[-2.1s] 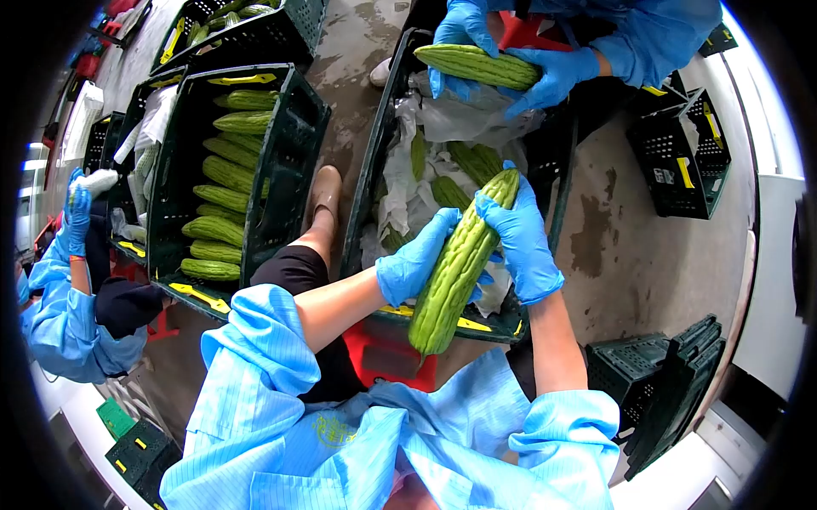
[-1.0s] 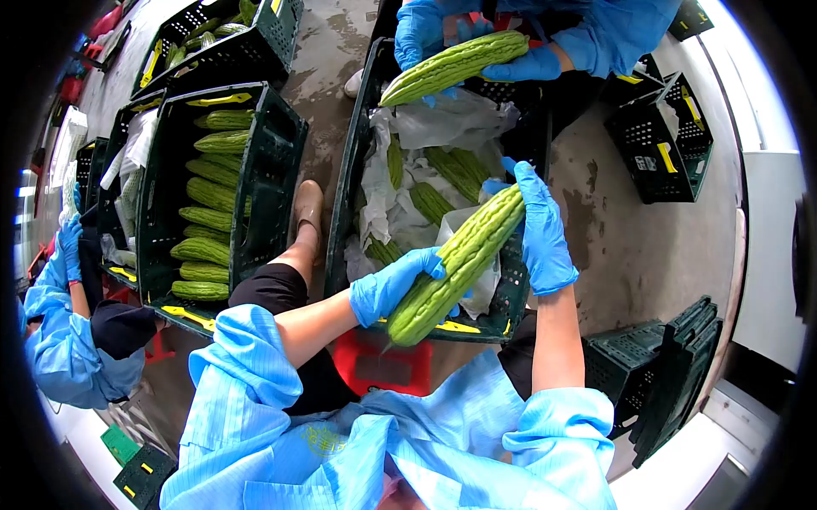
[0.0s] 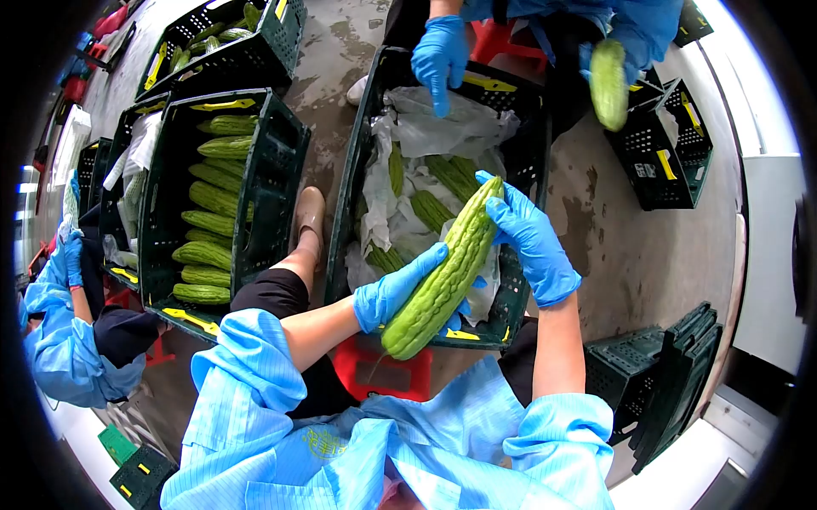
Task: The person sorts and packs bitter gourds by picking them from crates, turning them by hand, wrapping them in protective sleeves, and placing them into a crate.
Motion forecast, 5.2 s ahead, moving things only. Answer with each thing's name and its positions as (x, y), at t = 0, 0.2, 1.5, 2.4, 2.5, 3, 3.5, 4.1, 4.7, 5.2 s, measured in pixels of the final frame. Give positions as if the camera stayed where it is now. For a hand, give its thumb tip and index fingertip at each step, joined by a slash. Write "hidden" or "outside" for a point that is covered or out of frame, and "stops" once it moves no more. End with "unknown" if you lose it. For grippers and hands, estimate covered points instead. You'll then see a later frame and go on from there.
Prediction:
green bitter gourd: (444, 270) (446, 271) (199, 192) (205, 200) stops
green bitter gourd: (387, 260) (387, 260) (387, 260) (411, 283) (411, 283) (409, 287) (433, 252) (389, 241) (430, 280) (436, 277)
white plastic wrapper: hidden hidden (383, 292) (383, 292) (383, 292) (387, 302) (472, 256) (457, 280) (388, 300) (388, 300)
left hand: (440, 243)/(475, 280) (452, 255)/(473, 277) (183, 187)/(191, 182) (405, 265)/(415, 264) (402, 260)/(407, 259) (402, 270)/(416, 264) (441, 292)/(437, 237) (388, 210)/(424, 217) (403, 246)/(460, 295) (422, 255)/(466, 293)
right hand: (490, 200)/(482, 181) (487, 217)/(482, 185) (472, 185)/(469, 175) (494, 204)/(484, 191) (502, 212)/(490, 210) (534, 220)/(519, 221) (497, 235)/(490, 213) (465, 265)/(462, 255) (473, 260)/(507, 179) (493, 232)/(482, 203)

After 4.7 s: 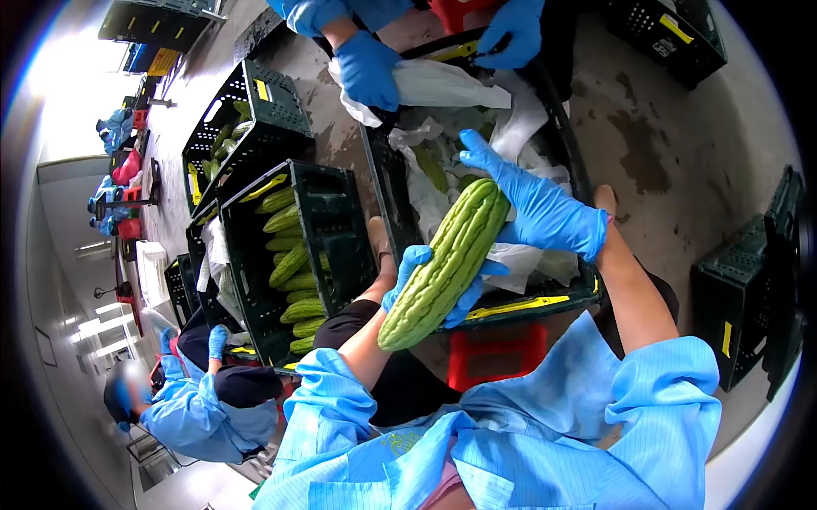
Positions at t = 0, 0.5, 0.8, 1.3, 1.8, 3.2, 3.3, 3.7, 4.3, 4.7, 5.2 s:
green bitter gourd: (446, 264) (450, 258) (456, 261) (435, 278) (432, 221) (414, 213) (412, 213) (404, 213) (396, 197) (393, 190) (416, 201)
left hand: (415, 243)/(499, 266) (429, 245)/(505, 261) (443, 243)/(512, 259) (430, 227)/(486, 233) (360, 176)/(408, 154) (354, 178)/(374, 169) (354, 178)/(374, 170) (348, 180)/(370, 174) (343, 187)/(369, 167) (341, 177)/(371, 159) (362, 173)/(382, 171)
right hand: (490, 227)/(469, 137) (495, 191)/(472, 170) (505, 195)/(481, 174) (498, 268)/(462, 212) (468, 242)/(448, 251) (451, 205)/(449, 214) (450, 205)/(449, 213) (442, 235)/(443, 206) (470, 229)/(442, 178) (468, 222)/(451, 169) (473, 193)/(460, 193)

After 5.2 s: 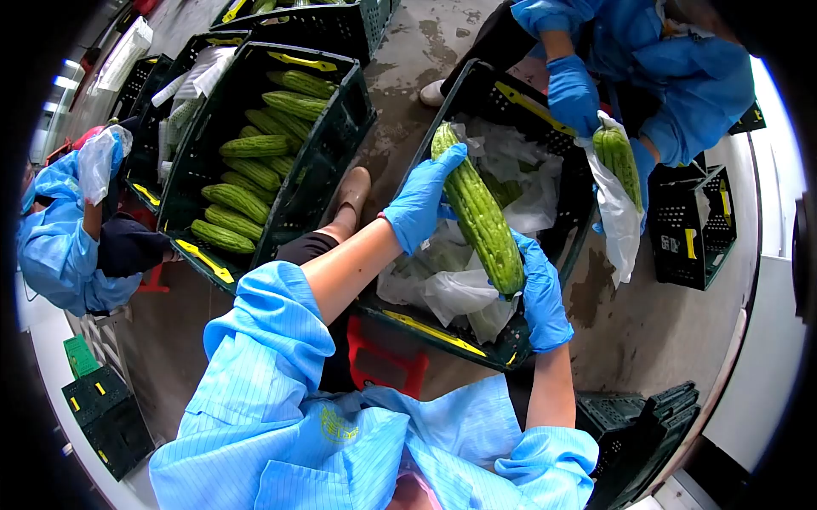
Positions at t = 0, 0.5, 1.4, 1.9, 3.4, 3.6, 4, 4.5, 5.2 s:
green bitter gourd: (480, 210) (477, 206) (488, 194) (486, 185) (481, 182) (477, 185) (452, 196) (349, 156) (243, 173)
left hand: (463, 151)/(466, 160) (462, 149)/(463, 158) (479, 168)/(486, 165) (484, 184)/(502, 175) (480, 207)/(489, 170) (478, 207)/(484, 176) (452, 179)/(458, 174) (333, 133)/(349, 130) (209, 158)/(215, 160)
right hand: (528, 245)/(508, 233) (497, 257)/(508, 222) (507, 244)/(542, 213) (496, 239)/(535, 201) (482, 249)/(518, 212) (481, 247)/(514, 213) (475, 240)/(490, 210) (472, 233)/(476, 208) (485, 226)/(487, 207)

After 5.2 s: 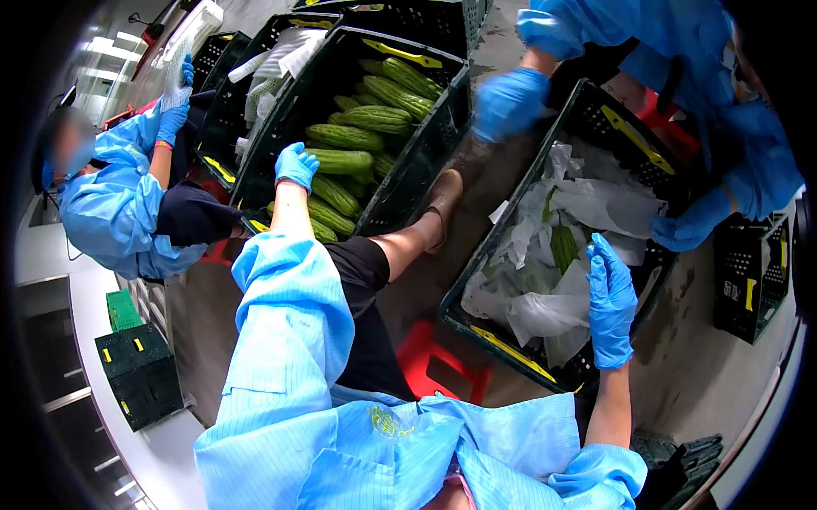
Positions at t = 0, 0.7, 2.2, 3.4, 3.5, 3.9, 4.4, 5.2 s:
left hand: (296, 141)/(302, 144) (544, 131)/(554, 123) (510, 78)/(535, 78) (522, 79)/(548, 80) (525, 83)/(549, 83) (546, 95)/(561, 89) (528, 82)/(549, 80) (540, 89)/(562, 85)
right hand: (598, 263)/(601, 243) (546, 301)/(561, 266) (523, 344)/(530, 340) (555, 293)/(556, 284) (547, 300)/(547, 297) (529, 344)/(529, 342) (528, 343)/(533, 329) (575, 296)/(590, 279)

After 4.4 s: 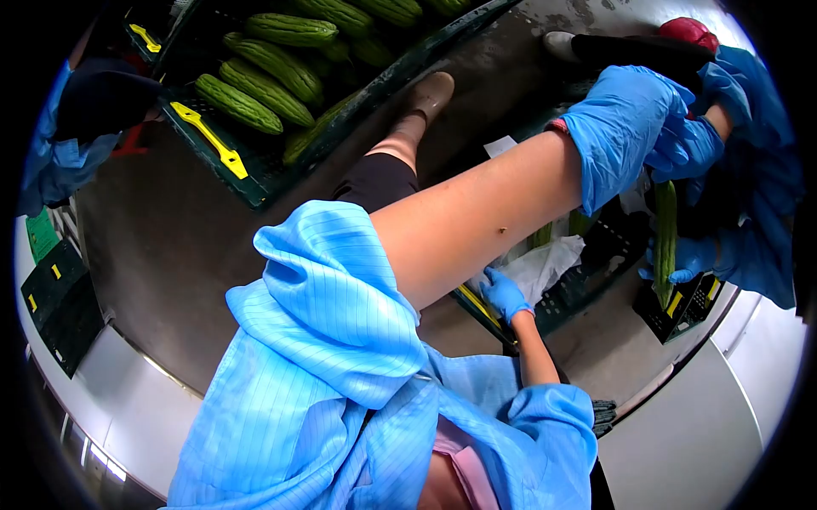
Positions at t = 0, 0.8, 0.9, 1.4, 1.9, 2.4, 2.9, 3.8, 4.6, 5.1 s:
green bitter gourd: hidden hidden hidden hidden hidden hidden (527, 272) (621, 321) (620, 307) (588, 291)
white plastic wrapper: hidden hidden hidden hidden hidden hidden (514, 279) (603, 315) (638, 309) (624, 300)
left hand: (684, 115)/(688, 116) (687, 129)/(690, 125) (688, 129)/(690, 126) (678, 107)/(679, 108) (685, 107)/(686, 108) (687, 112)/(684, 113) (688, 117)/(685, 131) (661, 317)/(649, 286) (625, 338)/(626, 296) (600, 321)/(626, 283)
right hand: (482, 284)/(488, 269) (538, 252)/(556, 239) (507, 260)/(517, 243) (470, 268)/(472, 267) (483, 277)/(495, 276) (492, 202)/(502, 188) (542, 272)/(557, 250) (668, 343)/(672, 304) (661, 322)/(665, 296) (644, 309)/(641, 306)

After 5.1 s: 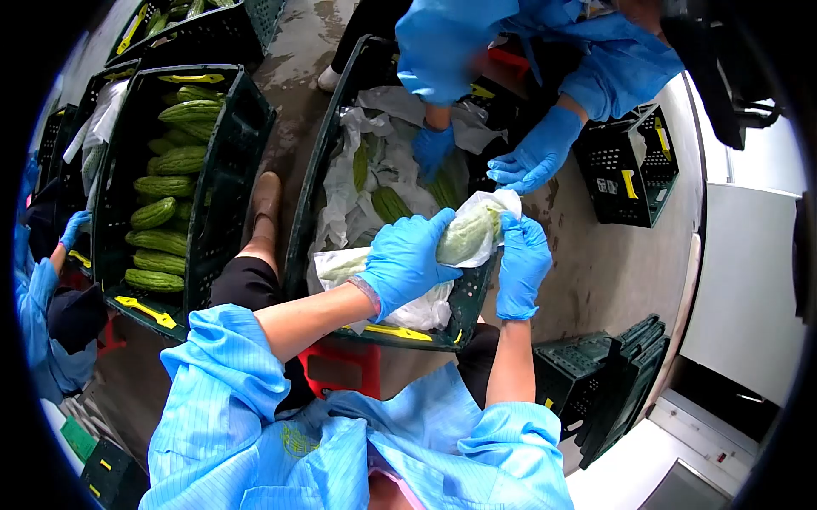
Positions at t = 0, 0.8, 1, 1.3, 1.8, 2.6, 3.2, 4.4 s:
green bitter gourd: (415, 252) (449, 265) (453, 264) (459, 271) (467, 267) (467, 260) (533, 265) (511, 268)
white plastic wrapper: (470, 229) (463, 240) (445, 240) (456, 239) (437, 251) (419, 251) (376, 266) hidden
left hand: (455, 268)/(449, 214) (467, 260)/(461, 249) (478, 250)/(478, 262) (489, 262)/(484, 271) (474, 250)/(467, 263) (452, 231)/(454, 239) (405, 287)/(395, 279) (459, 237)/(481, 286)
right hand: (509, 218)/(508, 218) (528, 212)/(520, 207) (534, 217)/(527, 213) (537, 216)/(526, 214) (495, 235)/(492, 240) (526, 213)/(496, 200) (623, 257)/(602, 238) (621, 296)/(586, 272)

